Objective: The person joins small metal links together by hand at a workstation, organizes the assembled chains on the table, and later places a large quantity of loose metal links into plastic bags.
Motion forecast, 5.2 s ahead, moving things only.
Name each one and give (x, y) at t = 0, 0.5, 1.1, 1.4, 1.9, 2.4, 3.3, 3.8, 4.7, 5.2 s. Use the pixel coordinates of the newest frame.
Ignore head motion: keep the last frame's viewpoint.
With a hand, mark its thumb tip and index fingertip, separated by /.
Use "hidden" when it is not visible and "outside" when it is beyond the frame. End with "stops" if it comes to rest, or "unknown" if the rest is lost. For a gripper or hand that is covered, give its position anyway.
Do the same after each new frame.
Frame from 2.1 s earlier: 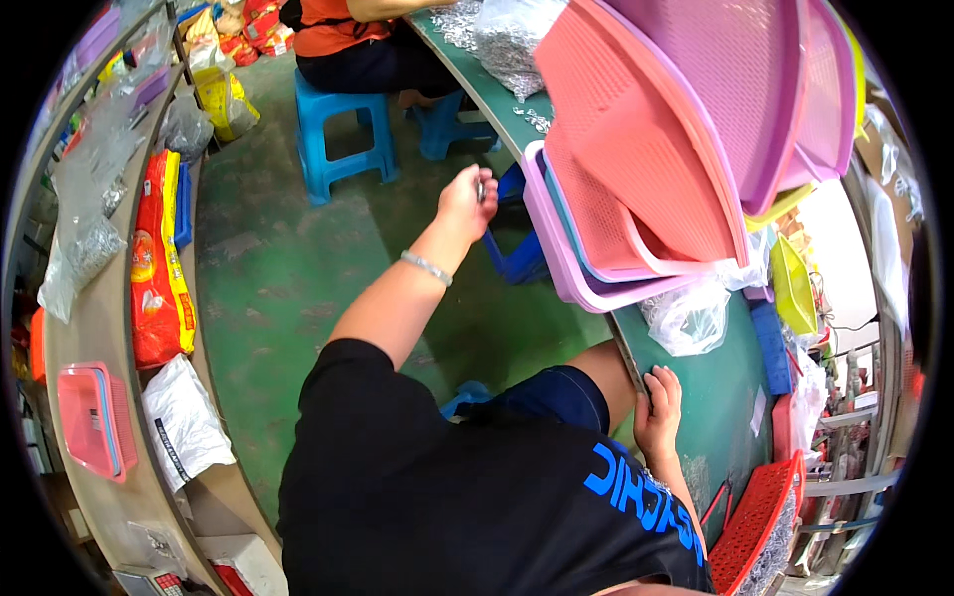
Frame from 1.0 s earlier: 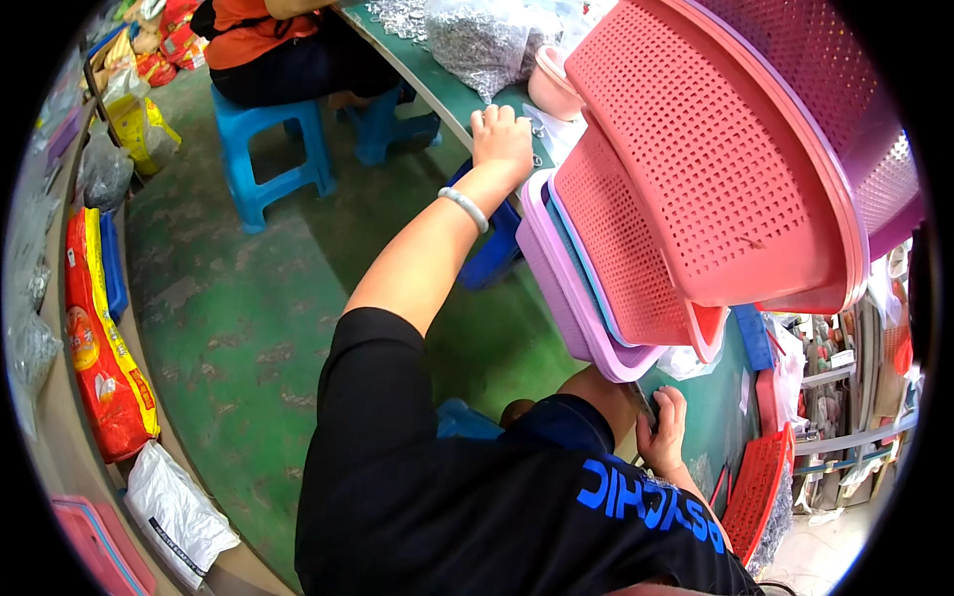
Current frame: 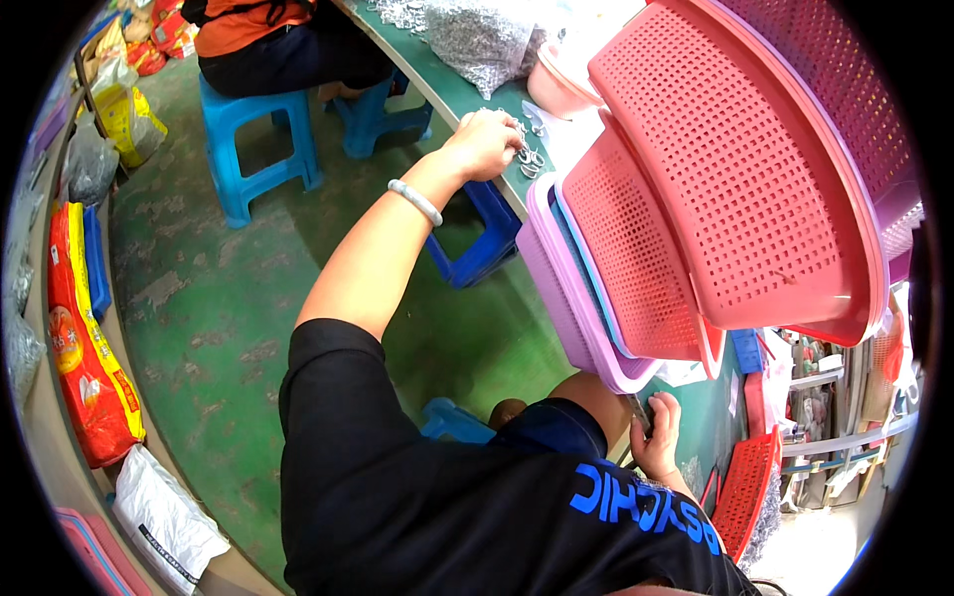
left hand: (509, 151)/(519, 149) (496, 134)/(521, 132) (482, 144)/(509, 146) (480, 130)/(500, 128) (458, 112)/(480, 99) (490, 124)/(504, 121) (449, 106)/(434, 103) (333, 293)/(329, 292) (685, 478)/(689, 472) (678, 488)/(674, 483)

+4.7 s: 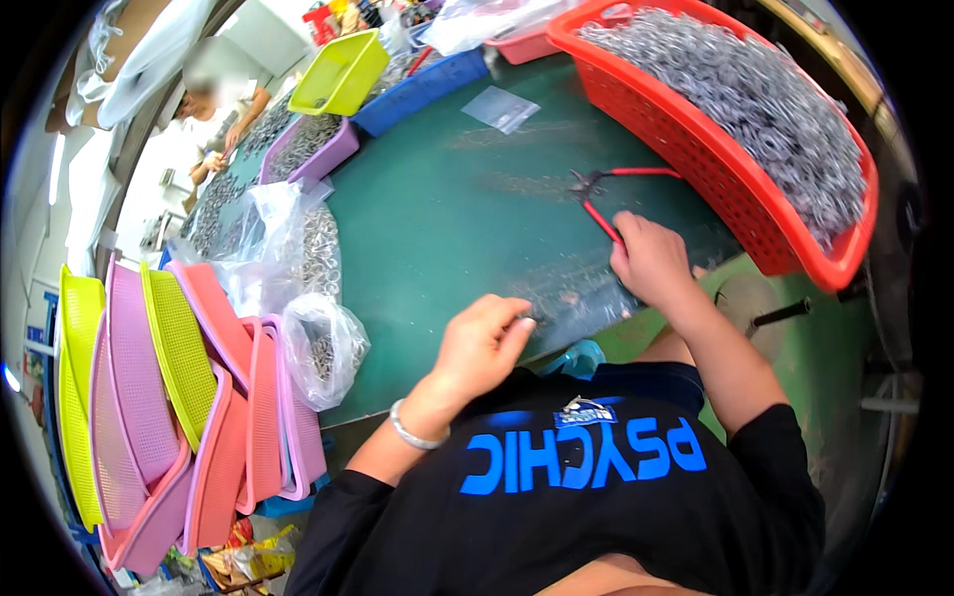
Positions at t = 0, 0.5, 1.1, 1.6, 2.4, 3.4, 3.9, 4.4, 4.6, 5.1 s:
large clear bag of metal rings: (286, 246) (286, 246) (286, 246) (286, 246) (257, 189) (298, 56) (428, 37) (365, 61) (313, 129) (262, 219)
small clear bag of metal parts: (322, 350) (322, 350) (322, 350) (322, 350) (322, 350) (322, 350) (322, 350) (322, 350) (339, 354) (285, 384)
left hand: (526, 323)/(525, 307) (552, 324)/(551, 316) (361, 378)/(374, 398) (374, 395)/(393, 403) (271, 198)/(218, 216) (275, 59)/(277, 44) (429, 51)/(439, 35) (359, 407)/(356, 432) (359, 390)/(359, 408) (292, 397)/(290, 397)
right hand: (621, 246)/(624, 232) (618, 264)/(614, 239) (628, 255)/(622, 228) (503, 214)/(484, 172) (366, 107)/(363, 108) (329, 19)/(325, 23) (458, 88)/(443, 96) outside outside (246, 121)/(244, 115)

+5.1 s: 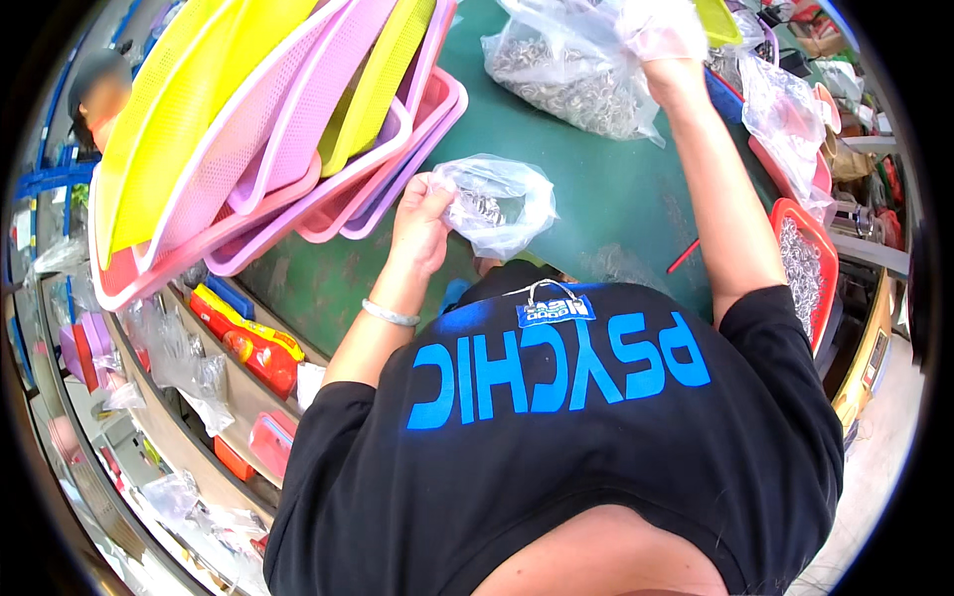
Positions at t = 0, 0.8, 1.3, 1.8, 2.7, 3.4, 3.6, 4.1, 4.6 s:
large clear bag of metal rings: (574, 67) (584, 29) (560, 139) (420, 296) (171, 445) (160, 419) (153, 410) (129, 414) (120, 410)
small clear bag of metal parts: (495, 204) (361, 447) (340, 528) (201, 471) (160, 489) stops
left hand: (450, 183)/(444, 178) (324, 408)/(319, 400) (291, 531)/(288, 531) (184, 509)/(181, 501) (186, 420)/(163, 408) (132, 396)/(129, 380) (121, 386)/(124, 374) (87, 435)/(89, 424) (94, 420)/(94, 407)
right hand: (650, 7)/outside outside outside (452, 220)/(433, 183) (111, 415)/(104, 413) (85, 441)/(83, 449) (82, 442)/(72, 436) (147, 348)/(150, 326) (146, 431)/(129, 397)

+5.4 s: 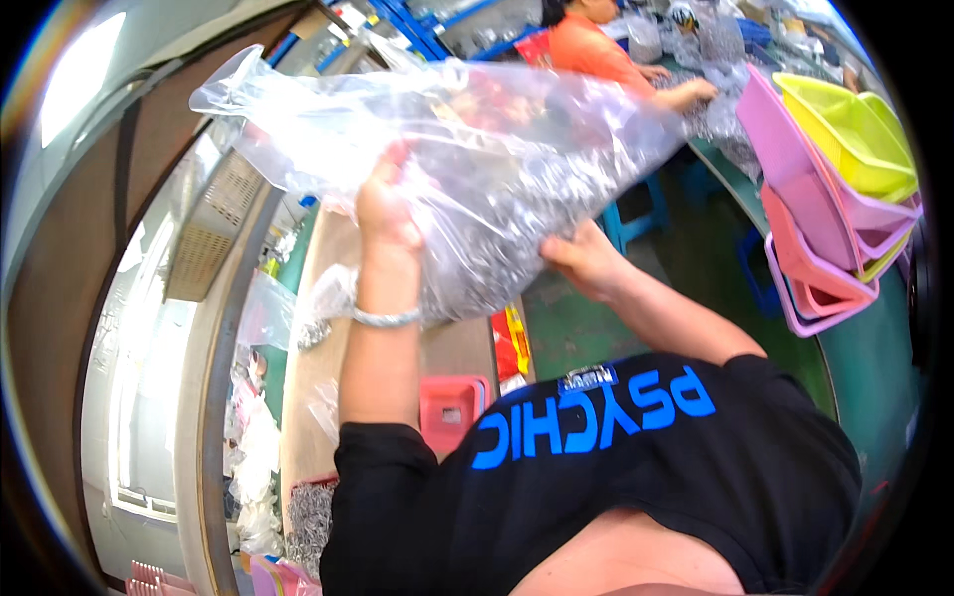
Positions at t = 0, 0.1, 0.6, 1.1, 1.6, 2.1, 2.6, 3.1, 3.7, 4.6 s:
large clear bag of metal rings: (484, 186) (491, 182) (634, 260) (878, 392) hidden hidden (899, 404) stops
left hand: (395, 144)/(417, 138) (405, 141)/(420, 132) (546, 191)/(563, 176) (902, 354)/(910, 332) unknown
right hand: (542, 245)/(523, 208) (550, 260)/(538, 214) (629, 338)/(633, 307) (811, 435)/(822, 414) unknown

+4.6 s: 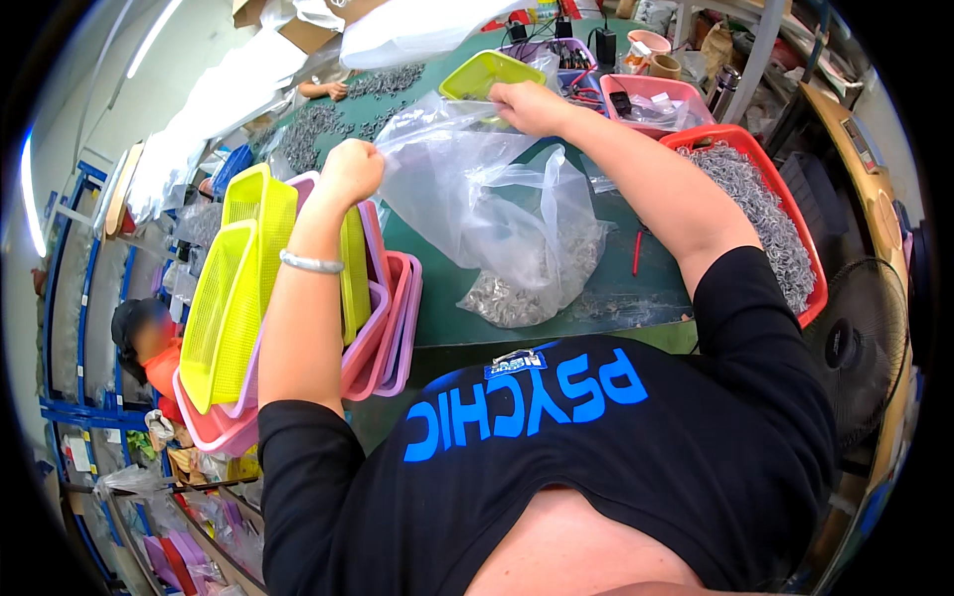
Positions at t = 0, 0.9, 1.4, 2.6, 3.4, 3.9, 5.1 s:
large clear bag of metal rings: (532, 256) (532, 256) (525, 273) (530, 271) (551, 273) stops
large empty clear plastic bag: (455, 167) (488, 144) (512, 178) (486, 170) (503, 211) (531, 204) (526, 196)
left hand: (384, 160)/(373, 164) (425, 198)/(423, 152) (474, 237)/(464, 202) (496, 268)/(512, 256) (514, 313)/(487, 284) (504, 302)/(489, 282) (510, 293)/(486, 263)
right hand: (499, 110)/(496, 103) (597, 152)/(580, 111) (503, 277)/(491, 220) (509, 174)/(497, 184) (604, 236)/(605, 201) (599, 235)/(593, 221) (590, 250)/(593, 241)

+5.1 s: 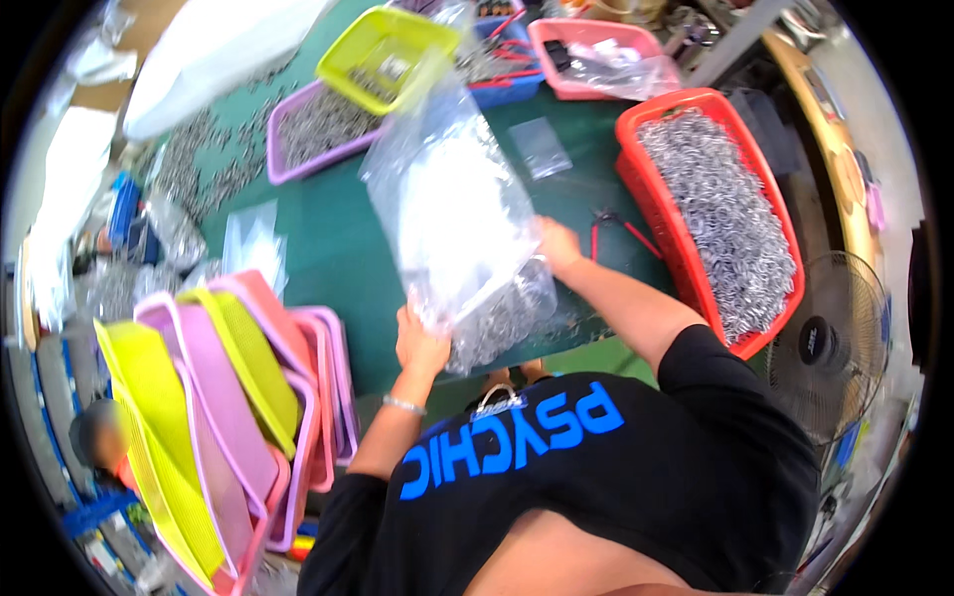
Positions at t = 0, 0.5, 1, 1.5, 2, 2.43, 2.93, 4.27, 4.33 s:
large clear bag of metal rings: (492, 298) (479, 300) (479, 315) (478, 309) (488, 336) (477, 298) (464, 267) stops
large empty clear plastic bag: (447, 194) (448, 193) (440, 211) (432, 206) (454, 233) (450, 200) (448, 186) (422, 216) (421, 220)
left hand: (447, 320)/(412, 289) (410, 306)/(405, 295) (417, 320)/(434, 329) (411, 330)/(423, 318) (440, 347)/(461, 336) (413, 321)/(449, 311) (408, 296)/(430, 283) (399, 294)/(402, 289) (397, 298)/(397, 290)
right hand: (532, 242)/(534, 229) (530, 236)/(530, 228) (530, 246)/(522, 247) (537, 235)/(525, 248) (548, 288)/(530, 297) (545, 253)/(532, 265) (536, 246)/(517, 251) (508, 252)/(506, 271) (504, 259)/(509, 276)

